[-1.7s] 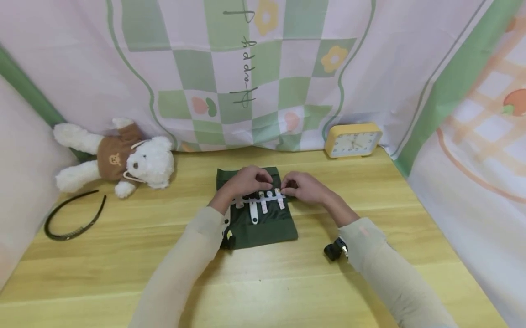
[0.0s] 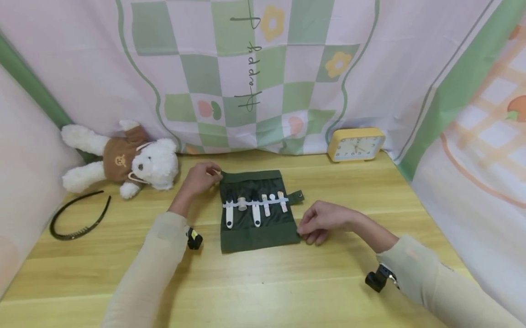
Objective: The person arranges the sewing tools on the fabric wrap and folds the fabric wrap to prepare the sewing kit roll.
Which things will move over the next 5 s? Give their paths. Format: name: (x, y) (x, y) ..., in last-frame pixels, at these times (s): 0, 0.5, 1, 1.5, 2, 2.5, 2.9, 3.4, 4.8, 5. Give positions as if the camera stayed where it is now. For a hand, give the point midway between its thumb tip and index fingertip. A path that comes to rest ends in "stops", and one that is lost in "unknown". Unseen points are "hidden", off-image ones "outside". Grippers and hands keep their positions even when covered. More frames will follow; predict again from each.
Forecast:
green fabric sewing kit wrap: (257, 210) (257, 210) (257, 210) (256, 209) (253, 206) (251, 202) stops
left hand: (233, 172) (236, 171) (231, 174) (221, 185) (212, 200) (212, 209) (212, 216) (215, 228) (226, 226) (228, 228)
right hand: (311, 233) (311, 241) (313, 235) (315, 217) (312, 194) (307, 180) (304, 177) (295, 172) (293, 210) (294, 218)

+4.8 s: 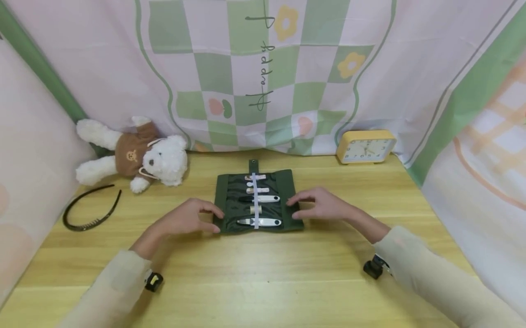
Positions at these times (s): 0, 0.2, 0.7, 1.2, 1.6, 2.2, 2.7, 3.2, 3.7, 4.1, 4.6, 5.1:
left hand: (234, 223) (235, 226) (236, 229) (234, 229) (230, 218) (231, 211) (234, 213) (240, 223) (239, 223) (239, 220) (239, 208) (239, 200)
right hand: (301, 210) (301, 218) (298, 226) (304, 227) (305, 224) (302, 210) (299, 210) (297, 222) (298, 221) (297, 214) (298, 207) (298, 201)

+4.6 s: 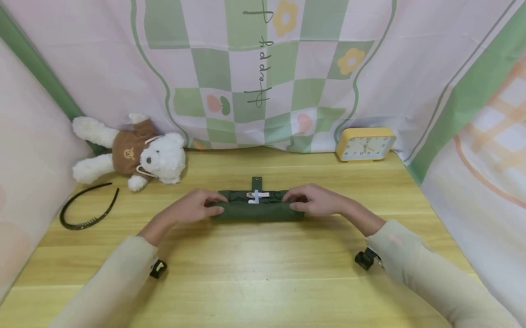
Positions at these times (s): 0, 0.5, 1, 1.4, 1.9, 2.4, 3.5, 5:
left hand: (238, 206) (238, 198) (242, 194) (260, 205) (260, 204) (260, 204) (262, 202) (260, 199)
right hand: (297, 205) (297, 199) (298, 200) (297, 198) (284, 186) (275, 181) (269, 177) (269, 195)

